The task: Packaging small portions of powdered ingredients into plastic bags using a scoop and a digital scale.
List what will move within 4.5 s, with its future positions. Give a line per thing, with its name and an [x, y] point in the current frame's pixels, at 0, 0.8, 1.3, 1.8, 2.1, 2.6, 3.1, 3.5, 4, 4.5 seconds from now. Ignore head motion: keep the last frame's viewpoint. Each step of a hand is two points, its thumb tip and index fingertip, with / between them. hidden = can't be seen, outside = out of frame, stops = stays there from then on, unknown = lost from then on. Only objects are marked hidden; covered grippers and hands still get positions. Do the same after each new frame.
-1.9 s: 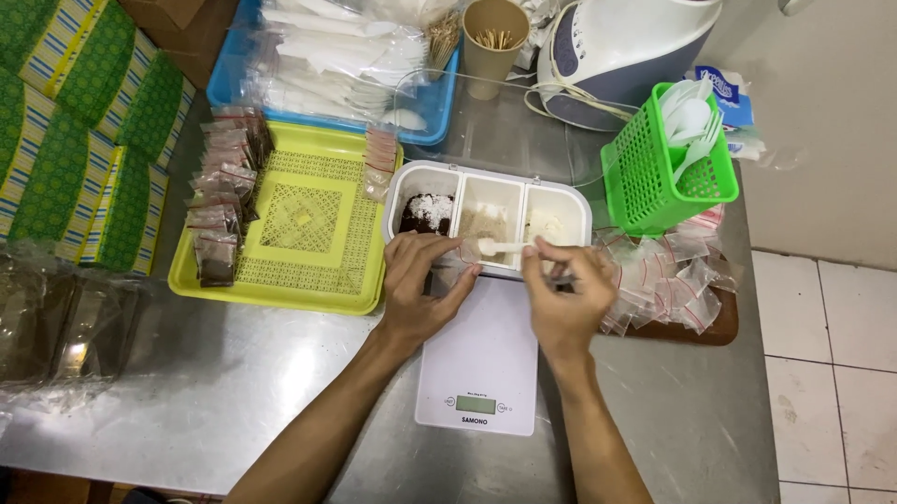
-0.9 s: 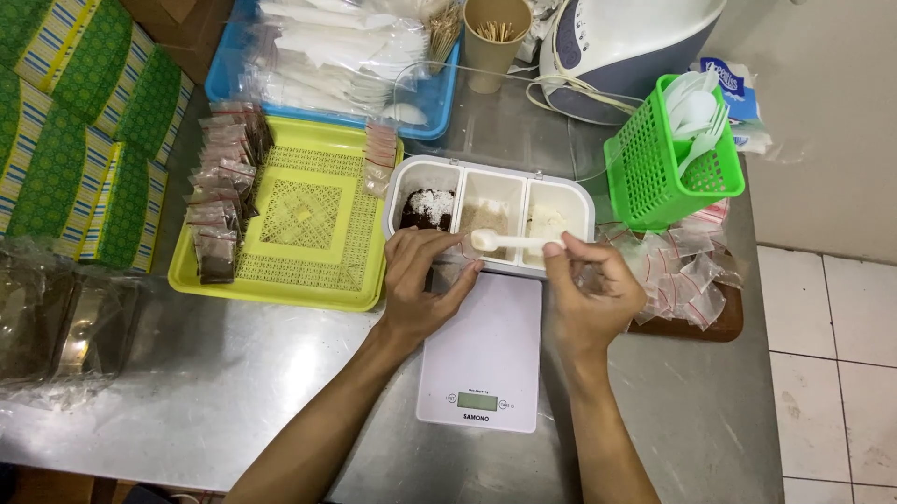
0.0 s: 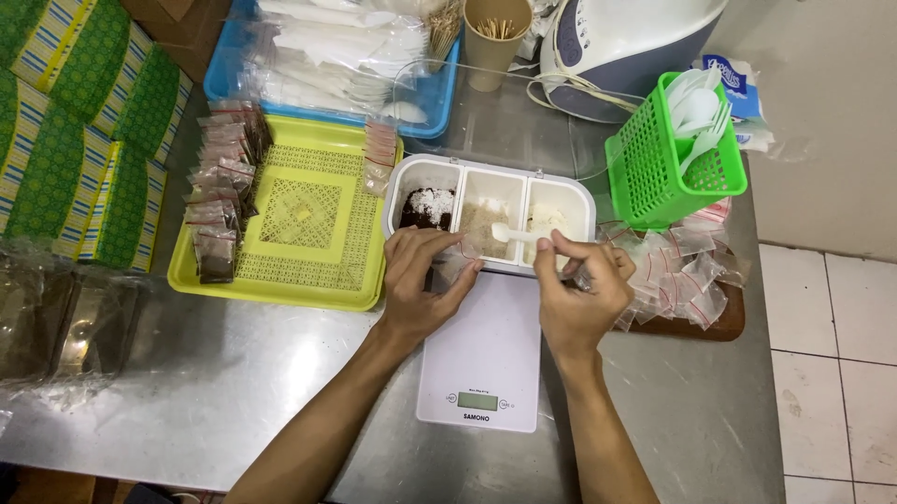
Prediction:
small white plastic scoop: [526, 237] [524, 236] [504, 247] [493, 250] [527, 232] [513, 243] [507, 246] [511, 241] [525, 234] [508, 245]
right hand: [544, 239]/[553, 238] [552, 237]/[563, 230] [532, 248]/[550, 243] [509, 251]/[513, 248] [563, 235]/[577, 227] [545, 245]/[562, 240] [526, 244]/[530, 247] [539, 241]/[545, 234] [560, 237]/[576, 227] [539, 247]/[558, 241]

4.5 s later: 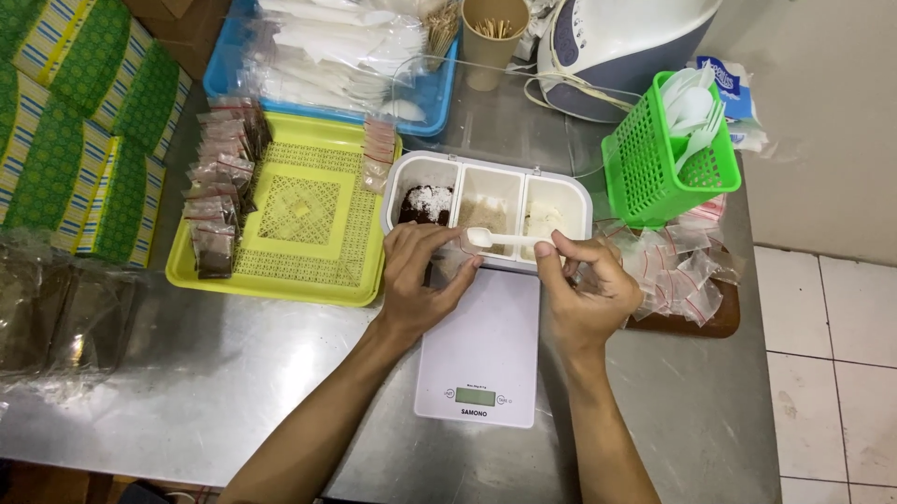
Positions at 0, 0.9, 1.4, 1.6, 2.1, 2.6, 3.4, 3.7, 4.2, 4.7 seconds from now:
small white plastic scoop: [506, 239] [492, 245] [520, 232] [530, 227] [527, 225] [500, 241] [515, 232] [528, 224] [490, 248] [512, 237]
right hand: [537, 241]/[555, 236] [511, 242]/[514, 240] [551, 232]/[564, 221] [570, 229]/[586, 219] [559, 231]/[575, 225] [522, 241]/[530, 235] [553, 234]/[571, 230] [567, 229]/[584, 222] [505, 245]/[508, 246] [542, 233]/[552, 222]

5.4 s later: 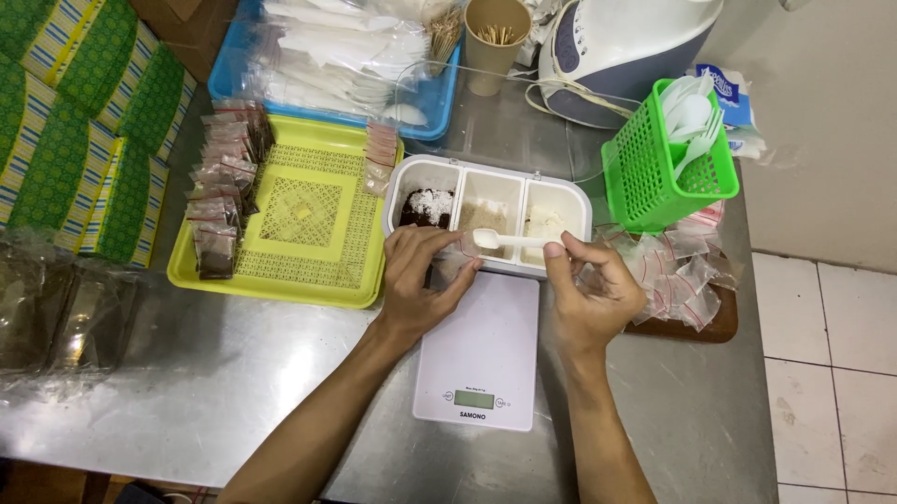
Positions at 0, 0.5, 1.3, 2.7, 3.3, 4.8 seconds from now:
small white plastic scoop: [512, 241] [522, 235] [520, 239] [503, 245] [525, 229] [529, 228]
right hand: [547, 243]/[564, 236] [548, 237]/[562, 233] [551, 234]/[565, 222] [532, 242]/[541, 232] [570, 232]/[588, 225] [572, 231]/[589, 224]

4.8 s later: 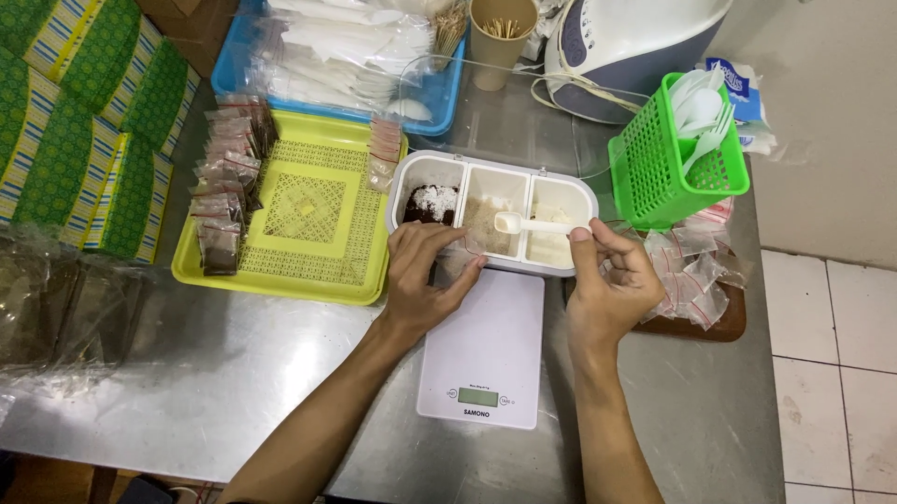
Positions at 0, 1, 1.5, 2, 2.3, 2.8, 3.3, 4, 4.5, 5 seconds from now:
small white plastic scoop: [534, 225] [505, 234] stops
small clear zip bag with red seal: [460, 255] [472, 269] [480, 286] [485, 318] [485, 334] [483, 333] [483, 333] [479, 330] [484, 314] [490, 306]
left hand: [479, 255]/[466, 231] [494, 284]/[476, 249] [464, 273]/[468, 253] [479, 309]/[494, 283] [474, 323]/[486, 305] [467, 308]/[482, 288] [468, 306]/[480, 295] [473, 310]/[475, 307] [485, 310]/[479, 315] [479, 297]/[478, 304]
right hand: [578, 228]/[595, 221] [482, 268]/[485, 271] [502, 283]/[502, 285] [501, 310]/[492, 289] [496, 320]/[492, 306] [520, 311]/[514, 291] [516, 307]/[507, 289] [494, 311]/[490, 307] [493, 305]/[493, 301] [507, 298]/[508, 303]

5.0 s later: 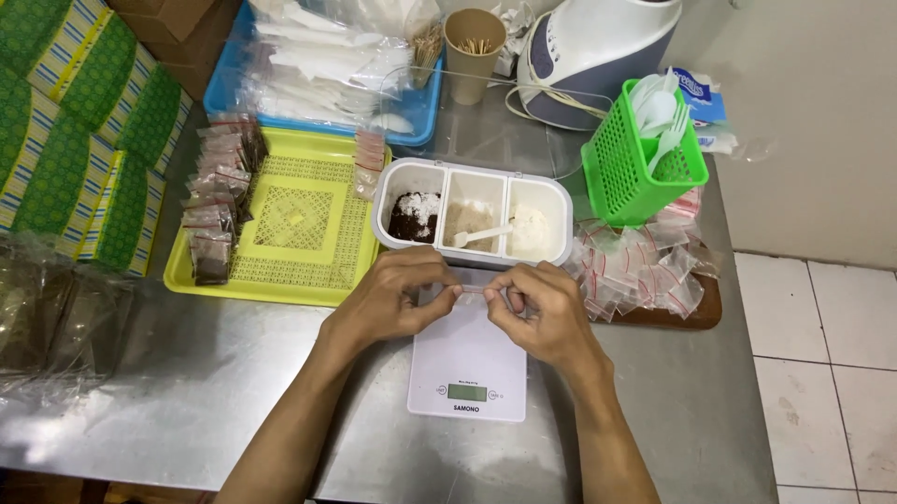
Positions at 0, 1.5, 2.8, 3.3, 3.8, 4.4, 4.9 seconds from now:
small clear zip bag with red seal: [472, 295] hidden [366, 190] stops
small clear zip bag with red seal: hidden hidden [597, 243] [600, 242] [551, 248] [499, 273] [474, 274]
left hand: [462, 288]/[461, 296] [421, 180]/[406, 195] [457, 255]/[421, 243] [463, 263]/[435, 252] [481, 278]/[470, 250] [485, 288]/[488, 257] [480, 281]/[483, 261]
right hand: [489, 290]/[490, 294] [503, 261]/[502, 261] [584, 247]/[606, 227] [579, 245]/[612, 215] [525, 253]/[565, 226] [485, 280]/[510, 244] [476, 281]/[484, 271]

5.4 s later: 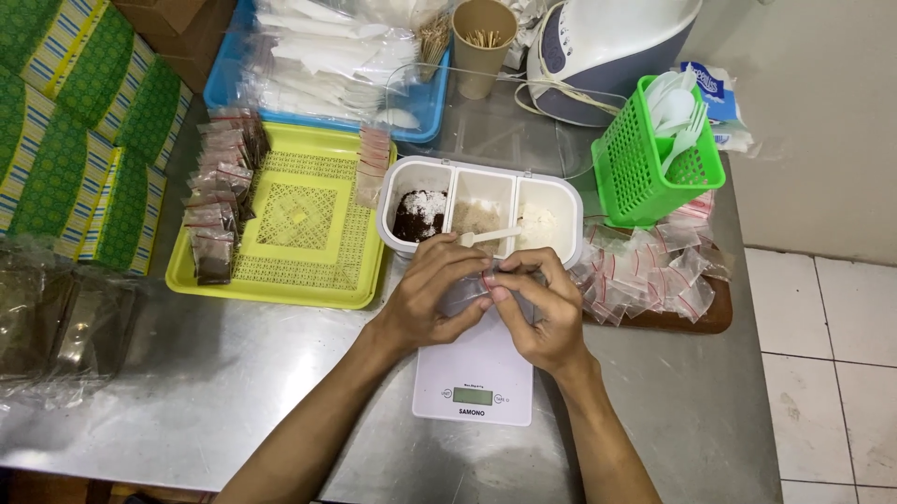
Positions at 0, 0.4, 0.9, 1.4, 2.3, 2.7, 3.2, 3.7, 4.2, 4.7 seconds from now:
small white plastic scoop: [492, 235] [492, 235] [492, 235] [492, 235] [484, 231] [486, 194] [483, 235] [480, 235] [493, 224] [506, 233]
small clear zip bag with red seal: [472, 287] [471, 288] [473, 292] [468, 289] [439, 260] [440, 261] [439, 261] [437, 263] stops
left hand: [491, 299]/[491, 268] [489, 288]/[492, 265] [491, 289]/[497, 272] [487, 284]/[487, 267] [459, 253]/[452, 231] [460, 254]/[452, 234] [461, 253]/[452, 238] stops
right hand: [497, 284]/[485, 279] [488, 288]/[481, 279] [491, 281]/[482, 282] [487, 281]/[479, 282] [497, 227]/[500, 225] [485, 190]/[482, 193] [491, 241]/[496, 242] [493, 240]/[494, 244] [498, 229]/[504, 231] [519, 232]/[532, 233]

